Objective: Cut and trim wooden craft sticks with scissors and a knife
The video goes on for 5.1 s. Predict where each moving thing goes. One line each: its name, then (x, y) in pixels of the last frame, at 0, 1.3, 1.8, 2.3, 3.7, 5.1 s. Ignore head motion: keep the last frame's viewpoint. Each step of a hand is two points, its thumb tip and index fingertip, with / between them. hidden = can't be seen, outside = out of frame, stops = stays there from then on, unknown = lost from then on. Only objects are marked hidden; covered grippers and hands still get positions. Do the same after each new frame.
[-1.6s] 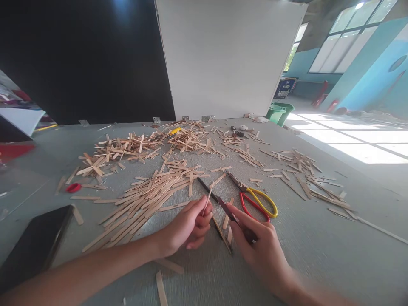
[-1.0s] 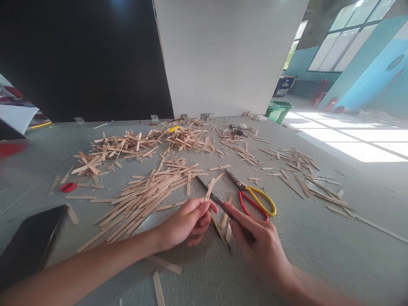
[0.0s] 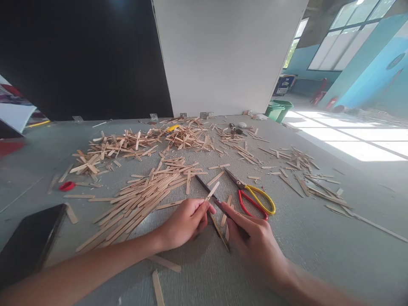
wooden craft stick: (212, 191) (211, 197) (211, 198) (212, 199) (212, 196) (217, 216)
dark red craft knife: (231, 218) (228, 221) (228, 222) (230, 221) (232, 221) (236, 211)
slim yellow and black tool: (219, 232) (219, 232) (213, 242) stops
left hand: (213, 200)/(214, 216) (209, 204)/(198, 223) (208, 206)/(197, 221) (208, 207)/(196, 222) (210, 202)/(205, 219) (221, 216)/(216, 225)
right hand: (231, 221)/(219, 205) (228, 222)/(215, 206) (228, 223)/(215, 208) (226, 220)/(215, 210) (229, 222)/(215, 208) (229, 216)/(234, 231)

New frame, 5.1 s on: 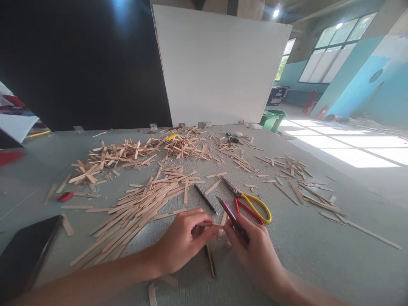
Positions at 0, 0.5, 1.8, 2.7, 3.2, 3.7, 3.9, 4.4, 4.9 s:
wooden craft stick: (215, 225) (217, 224) (225, 225) (205, 201) (206, 199) (207, 201) (207, 201) (208, 201) (208, 207)
dark red craft knife: (233, 220) (235, 220) (247, 225) (233, 235) (227, 228) (227, 227) (227, 228) (228, 226) (226, 224)
left hand: (218, 225)/(213, 235) (206, 231)/(217, 226) (218, 222)/(221, 236) (214, 217)/(212, 210) (205, 213)/(211, 204) (201, 214)/(208, 202) (200, 215)/(208, 202) (200, 216)/(209, 203) (195, 221)/(212, 204)
right hand: (226, 225)/(232, 241) (227, 223)/(232, 239) (236, 220)/(230, 223) (238, 245)/(226, 222) (224, 234)/(213, 220) (226, 226)/(214, 220) (226, 226)/(214, 220) (226, 224)/(215, 219) (230, 223)/(219, 220)

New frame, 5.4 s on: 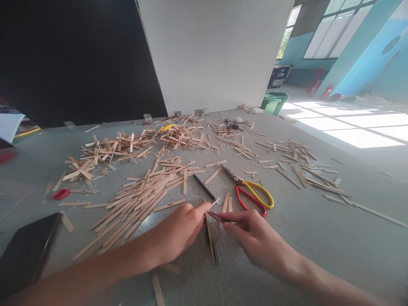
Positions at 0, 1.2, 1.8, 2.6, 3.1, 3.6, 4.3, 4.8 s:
wooden craft stick: (214, 204) (207, 208) (206, 193) (208, 193) stops
dark red craft knife: (222, 220) (234, 218) (231, 221) stops
left hand: (203, 221)/(213, 213) (216, 208)/(219, 214) (212, 202)/(216, 197) (211, 203)/(216, 199) (210, 203)/(215, 200) (209, 205)/(216, 198) (208, 205)/(213, 193) (209, 205)/(216, 201)
right hand: (222, 226)/(210, 222) (229, 219)/(217, 202) (228, 223)/(214, 208) stops

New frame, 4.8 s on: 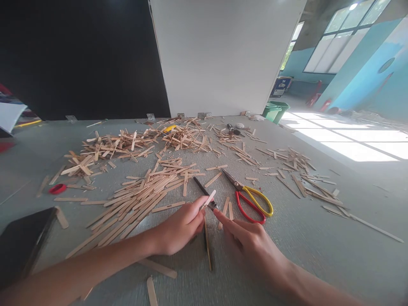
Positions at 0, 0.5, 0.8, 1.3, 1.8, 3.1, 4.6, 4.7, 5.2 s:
wooden craft stick: (210, 199) (211, 203) (211, 205) (213, 204) (211, 203) (218, 222) (223, 211) (221, 207) (204, 192)
dark red craft knife: (228, 228) (226, 234) (229, 230) (225, 226) (226, 230) (238, 213) (245, 219) (240, 224) (233, 223)
left hand: (210, 209)/(216, 205) (211, 213)/(217, 208) (209, 214)/(215, 206) (209, 216)/(214, 204) (209, 211)/(215, 205) (215, 219)/(213, 227) (215, 213)/(217, 217) (222, 216)/(223, 213) (207, 203)/(206, 211)
right hand: (229, 229)/(213, 212) (228, 235)/(211, 217) (225, 230)/(209, 220) (221, 231)/(211, 216) (227, 231)/(210, 216) (226, 217)/(232, 230) (231, 221)/(239, 237) (228, 226)/(237, 243) (227, 224)/(221, 217)

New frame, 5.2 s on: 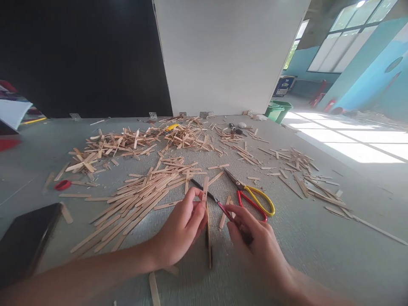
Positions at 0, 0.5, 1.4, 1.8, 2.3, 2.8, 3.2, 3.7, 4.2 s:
wooden craft stick: (205, 190) (214, 194) (214, 199) (214, 199) (209, 193) (211, 192) (212, 195) (214, 193) (212, 189)
dark red craft knife: (235, 222) (237, 224) (234, 225) (234, 226) (233, 231) (234, 228) (234, 227) (233, 228) (238, 219)
left hand: (208, 201)/(207, 209) (212, 206)/(204, 224) (208, 211)/(204, 225) (209, 211)/(205, 225) (214, 206)/(211, 226) (214, 204)/(212, 222) (214, 207)/(210, 225) (216, 203)/(214, 222) (210, 198)/(209, 213)
right hand: (228, 222)/(222, 216) (235, 225)/(222, 206) (229, 224)/(217, 212) (226, 222)/(215, 211) (229, 229)/(214, 210) (233, 228)/(218, 209) (231, 226)/(217, 208) (231, 230)/(217, 210) (236, 218)/(223, 204)

